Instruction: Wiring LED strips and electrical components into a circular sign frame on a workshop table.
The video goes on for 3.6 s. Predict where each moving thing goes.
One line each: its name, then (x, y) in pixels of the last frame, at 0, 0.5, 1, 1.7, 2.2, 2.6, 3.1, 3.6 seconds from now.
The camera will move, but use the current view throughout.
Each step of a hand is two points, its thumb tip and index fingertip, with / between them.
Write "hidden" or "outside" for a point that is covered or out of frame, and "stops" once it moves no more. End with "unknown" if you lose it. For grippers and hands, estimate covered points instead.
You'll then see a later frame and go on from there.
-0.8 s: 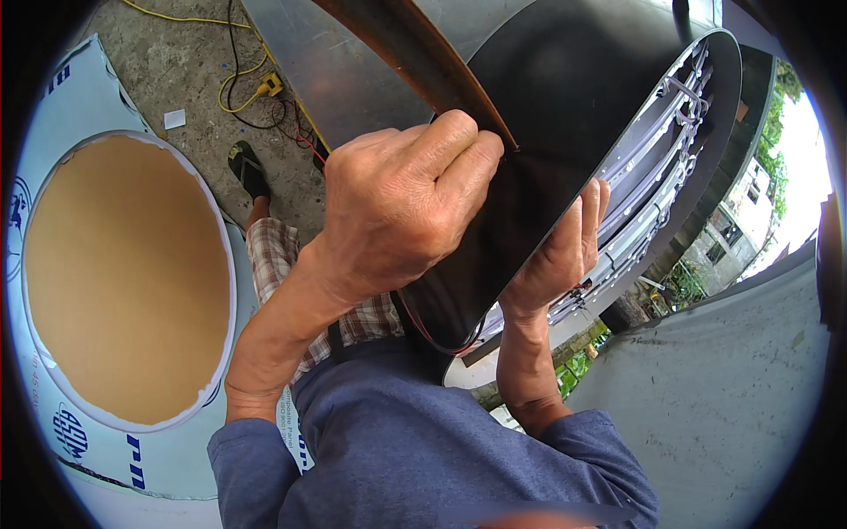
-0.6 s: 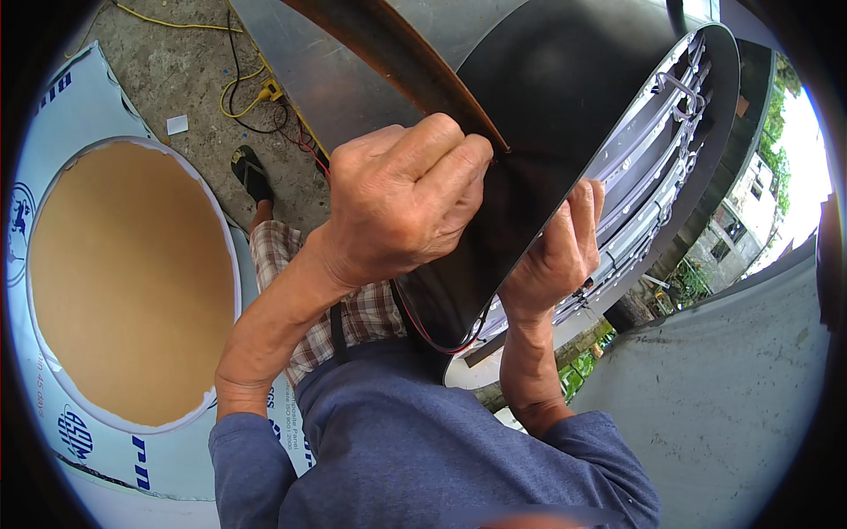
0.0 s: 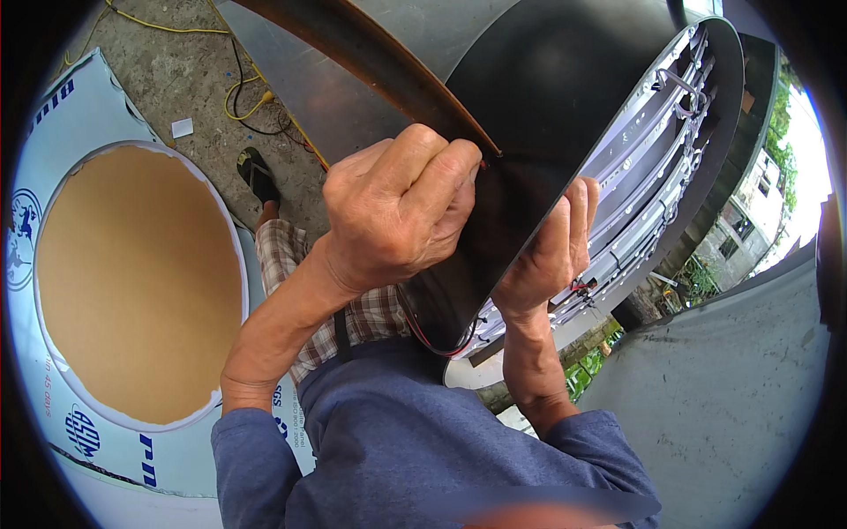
red and black wire: (435, 350) (442, 352) (447, 355) (436, 352) (447, 351) (444, 354) (465, 344) (448, 344)
left hand: (454, 161)/(470, 156) (449, 161)/(468, 154) (455, 152)/(467, 152) (446, 160)/(460, 157) (444, 153)/(460, 154) (446, 173)/(462, 153) (445, 155)/(452, 142) (390, 150)/(394, 142)
right hand: (498, 197)/(517, 176) (497, 192)/(512, 178) (490, 193)/(511, 183) (490, 194)/(505, 181) (493, 192)/(511, 177) (484, 195)/(501, 180) (482, 198)/(500, 191) (456, 200)/(484, 185)

